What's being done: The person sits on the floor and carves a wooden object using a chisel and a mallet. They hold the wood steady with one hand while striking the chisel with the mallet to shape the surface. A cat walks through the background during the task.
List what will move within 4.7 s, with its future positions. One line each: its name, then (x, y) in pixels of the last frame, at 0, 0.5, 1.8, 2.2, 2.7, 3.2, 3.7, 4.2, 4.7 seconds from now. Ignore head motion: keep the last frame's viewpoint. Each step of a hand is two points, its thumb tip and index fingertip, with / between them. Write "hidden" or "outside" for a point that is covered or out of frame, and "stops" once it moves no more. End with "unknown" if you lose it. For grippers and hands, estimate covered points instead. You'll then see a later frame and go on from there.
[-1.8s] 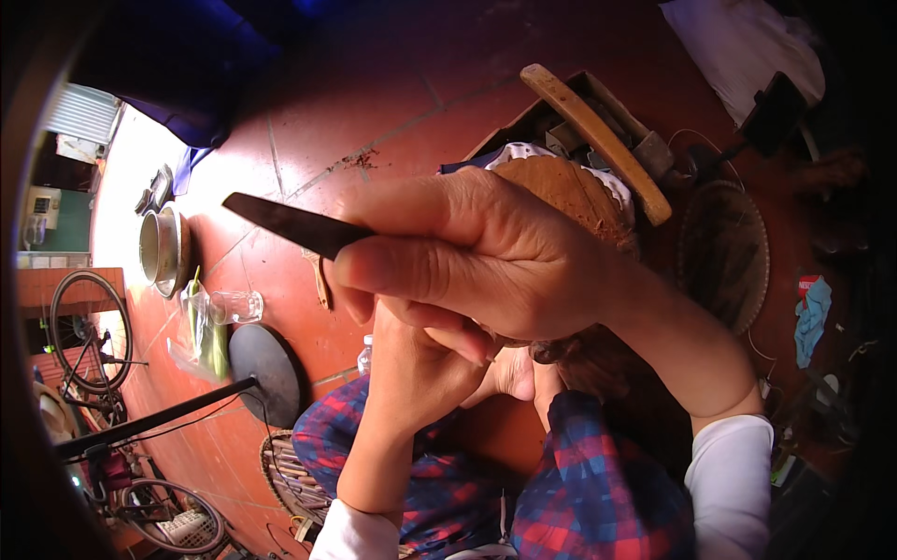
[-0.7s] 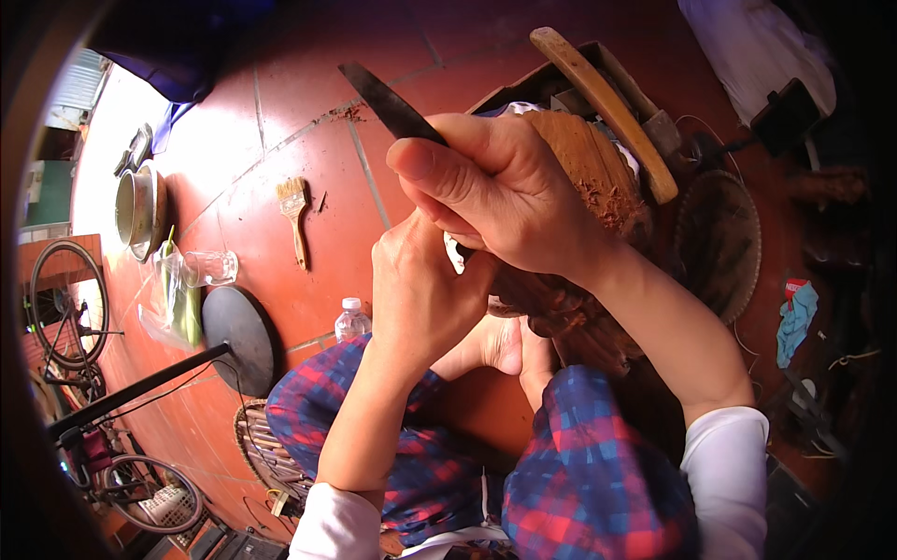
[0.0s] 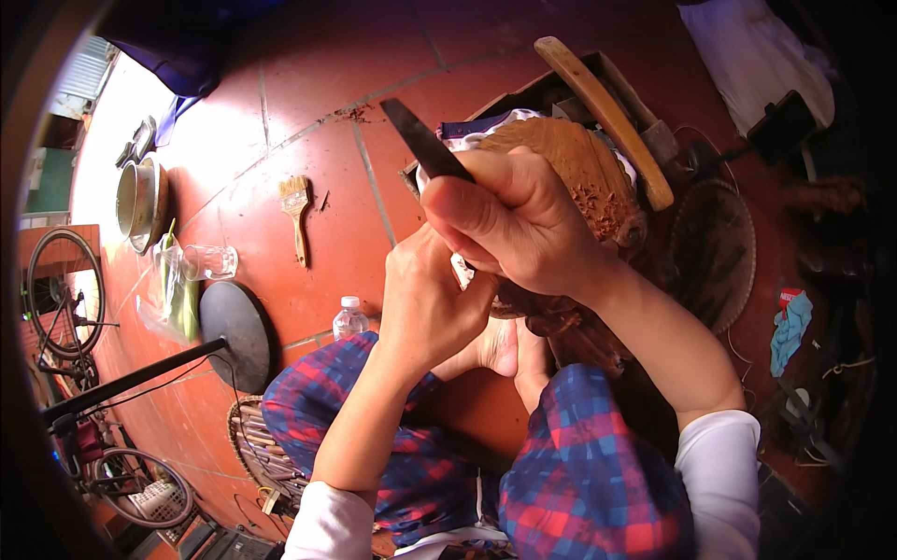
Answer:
flat dark steel chisel blade: (440, 161) (416, 131) (447, 184) (425, 138) (453, 110) (444, 98) (474, 86) (434, 59) (633, 164)
left hand: (492, 272)/(487, 237) (479, 252)/(467, 221) (489, 296)/(485, 276) (475, 273)/(472, 249) (471, 262)/(466, 226) (472, 246)/(473, 209) (478, 250)/(477, 217) (457, 212)/(455, 189) (559, 384)/(552, 362)
right hand: (422, 199)/(434, 236) (399, 148)/(419, 198) (403, 194)/(424, 242) (379, 158)/(405, 204) (385, 138)/(404, 191) (406, 95)/(417, 157) (420, 98)/(417, 150) (393, 50)/(397, 121) (651, 104)/(578, 174)

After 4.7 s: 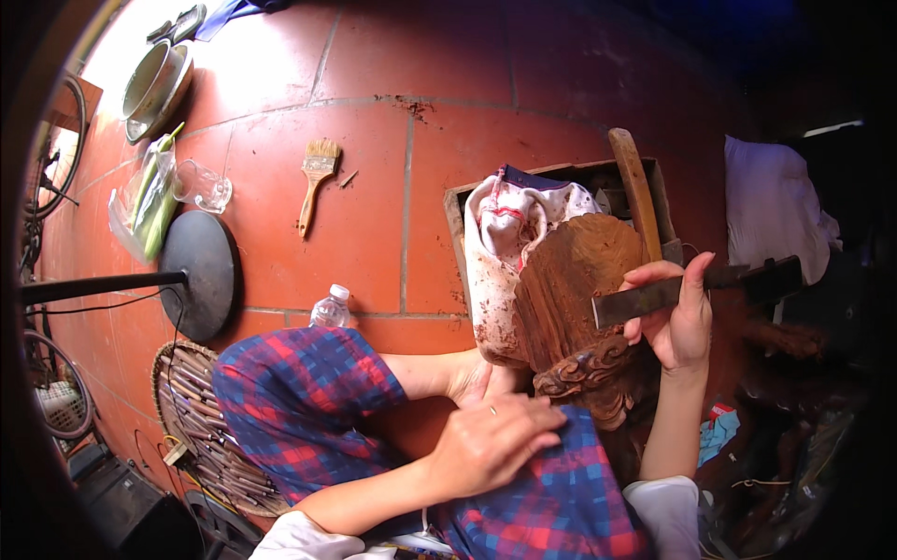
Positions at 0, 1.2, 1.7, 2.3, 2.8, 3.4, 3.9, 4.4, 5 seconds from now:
flat dark steel chisel blade: (676, 290) (646, 273) (630, 230) (680, 181) (619, 267) (626, 227) (609, 222) (608, 244) (610, 242)
left hand: (552, 438)/(553, 419) (630, 420)/(593, 319) (646, 386)/(594, 277) (634, 398)/(640, 308) (562, 394)/(546, 328) (571, 345)/(549, 276) (568, 344)/(551, 277) (564, 376)/(539, 304) (562, 345)/(545, 278)
right hand: (708, 253)/(631, 278) (583, 311)/(577, 298) (577, 277)/(578, 272) (629, 203)/(627, 206) (541, 314)/(541, 305) (552, 261)/(550, 253) (551, 261)/(548, 256) (536, 292)/(533, 289) (551, 263)/(550, 256)

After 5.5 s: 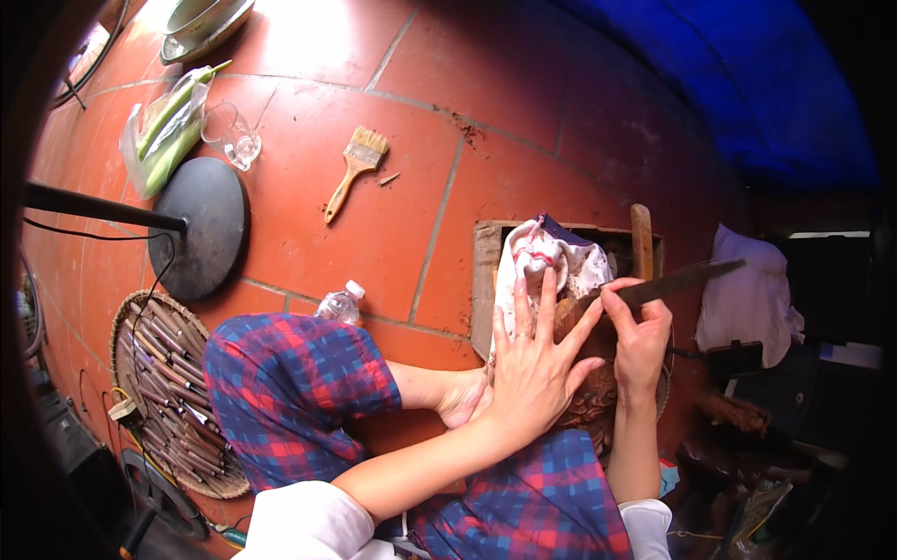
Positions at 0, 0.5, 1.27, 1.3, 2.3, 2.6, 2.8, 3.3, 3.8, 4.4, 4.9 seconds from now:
flat dark steel chisel blade: (656, 288) (655, 299) (664, 292) (662, 300) (659, 283) (662, 284) (656, 301) (707, 318) (674, 311) (656, 279) (658, 284)
left hand: (588, 367)/(595, 309) (589, 379)/(591, 319) (603, 356)/(610, 300) (597, 365)/(604, 309) (595, 361)/(598, 306) (591, 366)/(597, 308) (593, 365)/(604, 307) (607, 379)/(600, 309) (625, 435)/(643, 363) (646, 392)/(635, 305) (649, 383)/(640, 298)
right hand: (601, 301)/(601, 298) (601, 309)/(600, 305) (612, 294)/(614, 288) (610, 299)/(611, 295) (606, 295)/(605, 292) (610, 292)/(609, 291) (612, 295)/(610, 294) (662, 304)/(663, 292) (611, 316)/(615, 306) (604, 299)/(603, 296) (610, 294)/(608, 293)

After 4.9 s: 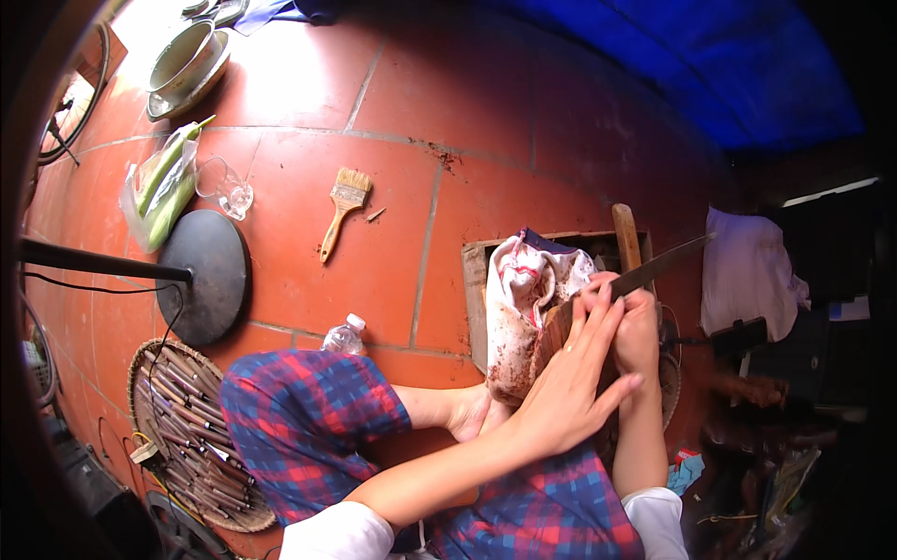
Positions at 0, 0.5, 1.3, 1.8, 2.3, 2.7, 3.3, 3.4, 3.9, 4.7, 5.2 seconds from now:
flat dark steel chisel blade: (635, 277) (652, 261) (732, 392) (714, 364) (664, 285) (651, 272) (657, 261) (638, 285) (651, 249) (642, 280) (626, 315)
left hand: (636, 374)/(614, 294) (643, 360)/(629, 284) (419, 423)/(408, 390) (542, 426)/(558, 361) (571, 365)/(596, 327) (568, 325)/(587, 279) (567, 320)/(589, 271) (550, 342)/(579, 288) (569, 320)/(592, 267) (584, 309)/(595, 278) (358, 229)/(372, 209)
right hand: (588, 294)/(586, 294) (609, 283)/(604, 277) (705, 377)/(692, 366) (652, 389)/(649, 383) (666, 289)/(630, 306) (661, 262)/(626, 288) (656, 247)/(625, 279) (640, 267)/(612, 298) (653, 238)/(622, 267) (676, 249)/(649, 251) (667, 261)/(642, 260)

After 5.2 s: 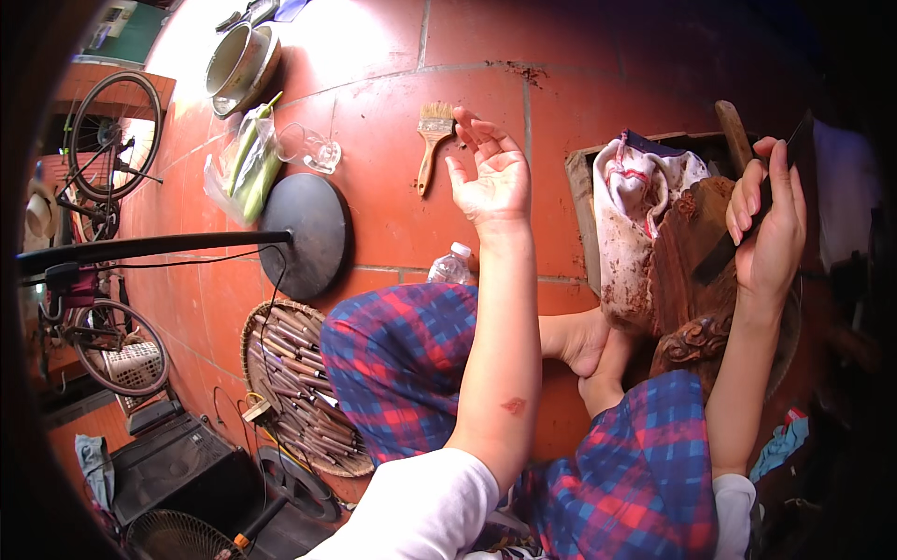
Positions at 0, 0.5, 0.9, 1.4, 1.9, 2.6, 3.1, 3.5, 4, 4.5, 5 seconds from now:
flat dark steel chisel blade: (748, 217) (744, 218) (774, 206) (783, 148) (775, 170) (806, 224) (789, 229) (760, 215) (765, 189) (756, 197) (766, 176)
left hand: (445, 153)/(453, 128) (441, 187)/(444, 149) (646, 186)/(637, 146) (696, 227)/(711, 177) (686, 234)/(701, 187) (737, 226)/(741, 198) (684, 278)/(676, 207) (695, 324)/(691, 255) (715, 285)/(708, 212) (704, 297)/(700, 225) (719, 268)/(704, 190)
right hand: (784, 146)/(756, 146) (777, 159)/(744, 154) (812, 163)/(782, 163) (790, 129)/(768, 153) (788, 134)/(762, 167) (831, 194)/(794, 218) (795, 220)/(777, 201) (699, 237)/(702, 227) (713, 203)/(711, 201) (705, 211)/(704, 209) (721, 180)/(721, 179)

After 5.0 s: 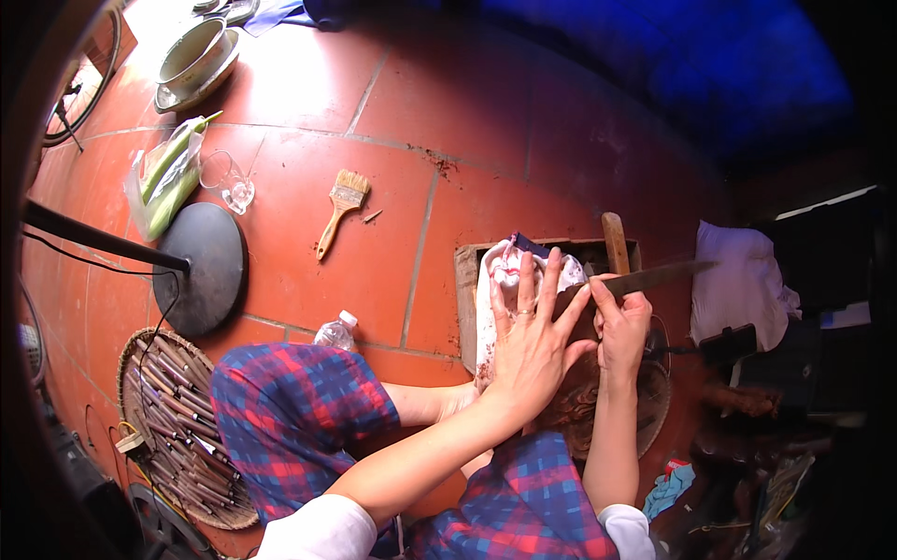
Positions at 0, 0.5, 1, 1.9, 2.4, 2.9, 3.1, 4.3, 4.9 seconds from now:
flat dark steel chisel blade: (638, 281) (665, 302) (637, 299) (633, 277) (621, 279) (625, 286) (628, 271) (695, 301) (688, 302)
left hand: (587, 352)/(580, 292) (611, 429)/(622, 373) (624, 390)/(612, 316) (625, 371)/(604, 297) (626, 376)/(601, 297) (635, 381)/(603, 298) (642, 371)/(604, 285) (608, 433)/(627, 374) (626, 344)/(624, 320)
right hand: (596, 284)/(597, 283) (618, 308)/(624, 295) (590, 308)/(586, 311) (587, 294)/(585, 289) (586, 296)/(582, 297) (586, 296)/(582, 294) (589, 287)/(585, 282) (672, 284)/(661, 280) (664, 321)/(657, 315)

